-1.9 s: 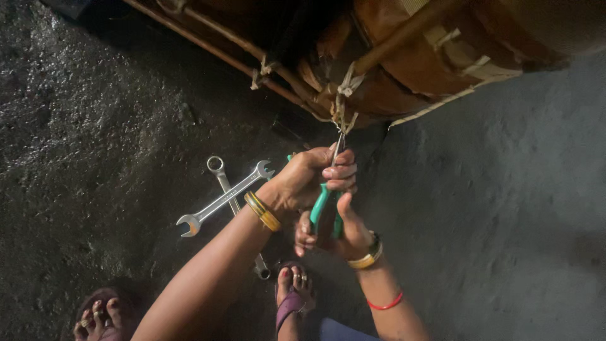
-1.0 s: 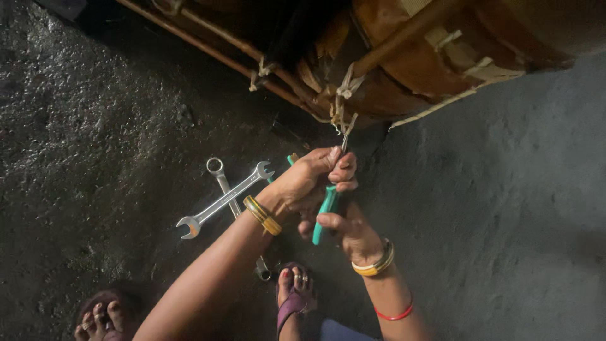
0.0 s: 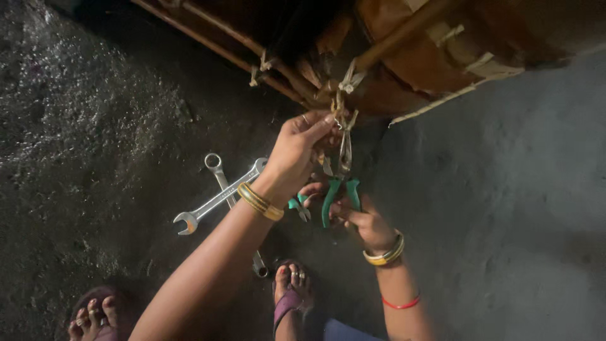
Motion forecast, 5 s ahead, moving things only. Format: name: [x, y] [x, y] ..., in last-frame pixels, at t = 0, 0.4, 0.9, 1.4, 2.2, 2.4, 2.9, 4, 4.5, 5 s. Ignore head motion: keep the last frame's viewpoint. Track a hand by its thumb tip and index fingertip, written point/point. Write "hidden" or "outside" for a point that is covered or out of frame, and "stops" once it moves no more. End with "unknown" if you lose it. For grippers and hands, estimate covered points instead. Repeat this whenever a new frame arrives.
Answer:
long-nose pliers with green handles: [343, 180] [340, 185] [344, 176] [344, 165] [391, 160] [370, 162] [349, 159] [343, 160] [355, 171] [350, 163]
left hand: [333, 116]/[345, 116] [334, 123]/[339, 118] [329, 123]/[334, 114] [334, 121]/[340, 114] [339, 128]/[349, 116] [334, 123]/[347, 113] [339, 123]/[347, 114] [335, 119]/[349, 111] [332, 118]/[347, 112] [333, 113]/[344, 110]
right hand: [333, 208]/[318, 192] [333, 206]/[320, 189] [339, 195]/[326, 186] [340, 174]/[331, 174] [406, 176]/[413, 169] [363, 179]/[347, 170] [343, 176]/[330, 169] [336, 168]/[322, 170] [347, 187]/[337, 185] [339, 171]/[329, 176]

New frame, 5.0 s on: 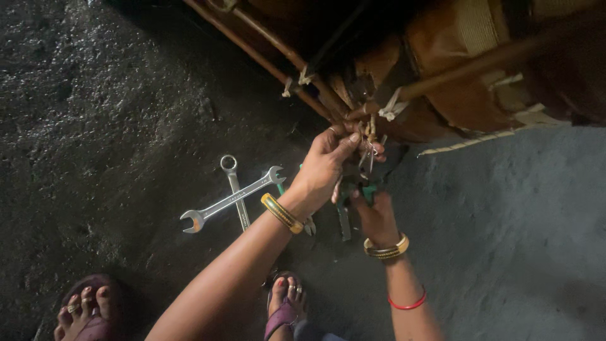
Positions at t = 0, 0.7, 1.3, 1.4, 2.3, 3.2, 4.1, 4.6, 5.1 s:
long-nose pliers with green handles: [362, 184] [375, 203] [376, 181] [373, 181] [401, 198] [336, 247] hidden hidden hidden
left hand: [354, 134]/[364, 133] [349, 124]/[360, 127] [348, 132]/[355, 131] [347, 127]/[352, 121] [335, 137]/[332, 150] [489, 97]/[484, 75] [514, 88]/[520, 97] [550, 97]/[541, 83] [500, 102]/[508, 91]
right hand: [351, 190]/[339, 193] [356, 211]/[344, 200] [367, 191]/[375, 182] [365, 189]/[375, 178] [375, 208]/[366, 209] [318, 249]/[326, 247] [594, 106]/outside [562, 110]/[572, 93] [572, 91]/[594, 50]

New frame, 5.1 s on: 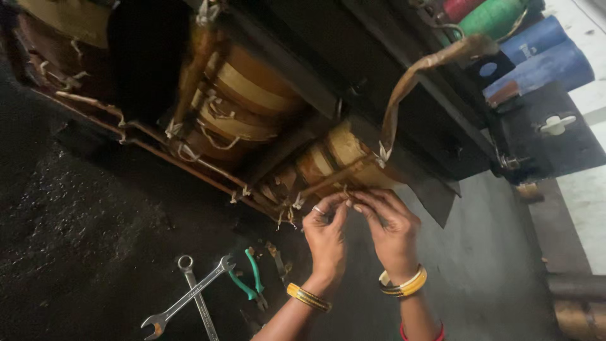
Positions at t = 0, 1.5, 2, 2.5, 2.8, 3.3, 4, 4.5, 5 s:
right hand: [359, 203]/[358, 189] [362, 207]/[357, 195] [361, 199]/[357, 194] [351, 203]/[364, 207] [359, 220]/[366, 218] [375, 205]/[372, 193] [362, 206]/[358, 195] [357, 205]/[355, 198] [355, 204]/[352, 197]

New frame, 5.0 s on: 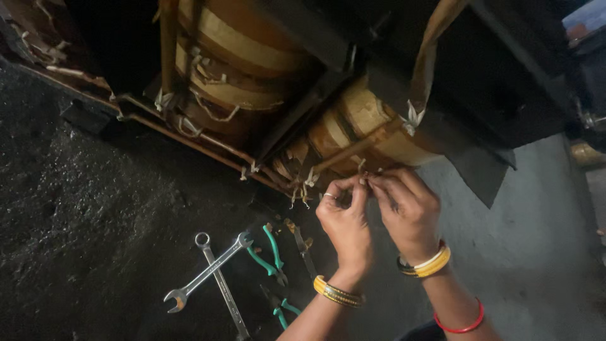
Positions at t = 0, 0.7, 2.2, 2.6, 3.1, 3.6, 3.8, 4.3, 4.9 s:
flat metal knife with dark handle: [304, 250] [304, 250] hidden [400, 211] [375, 187] [385, 183] [381, 185] [374, 184] [368, 181]
left hand: [362, 181]/[364, 183] [364, 182]/[365, 184] [363, 179]/[369, 171] [360, 181]/[367, 175] stops
right hand: [376, 182]/[373, 174] [376, 181]/[374, 172] [320, 271]/[324, 256] [420, 236]/[416, 215] [377, 214]/[396, 189] [385, 192]/[387, 183] [390, 194]/[395, 191] stops

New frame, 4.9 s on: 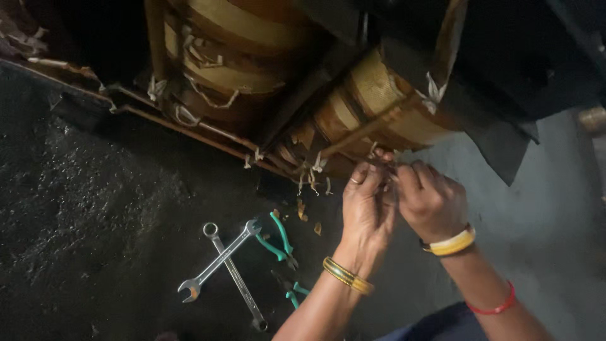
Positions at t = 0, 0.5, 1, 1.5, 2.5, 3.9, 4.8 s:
flat metal knife with dark handle: [392, 169] [397, 173] [395, 172] [405, 176] [422, 188] [414, 176] [415, 175]
right hand: [407, 181]/[411, 181] [412, 174]/[413, 173] [416, 175]/[415, 175] [415, 174]/[418, 173] [401, 175]/[407, 158] [390, 165]/[391, 159] [394, 160]/[391, 162]

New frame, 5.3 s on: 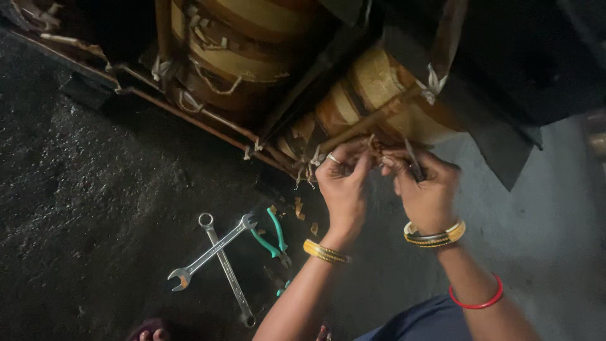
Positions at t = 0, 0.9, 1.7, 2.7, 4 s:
flat metal knife with dark handle: [414, 163] [399, 157] [391, 190] [397, 157] [385, 156]
right hand: [387, 158]/[386, 151] [372, 147]/[373, 144] [386, 196]/[384, 190] [374, 151]/[377, 143] [383, 158]/[387, 144]

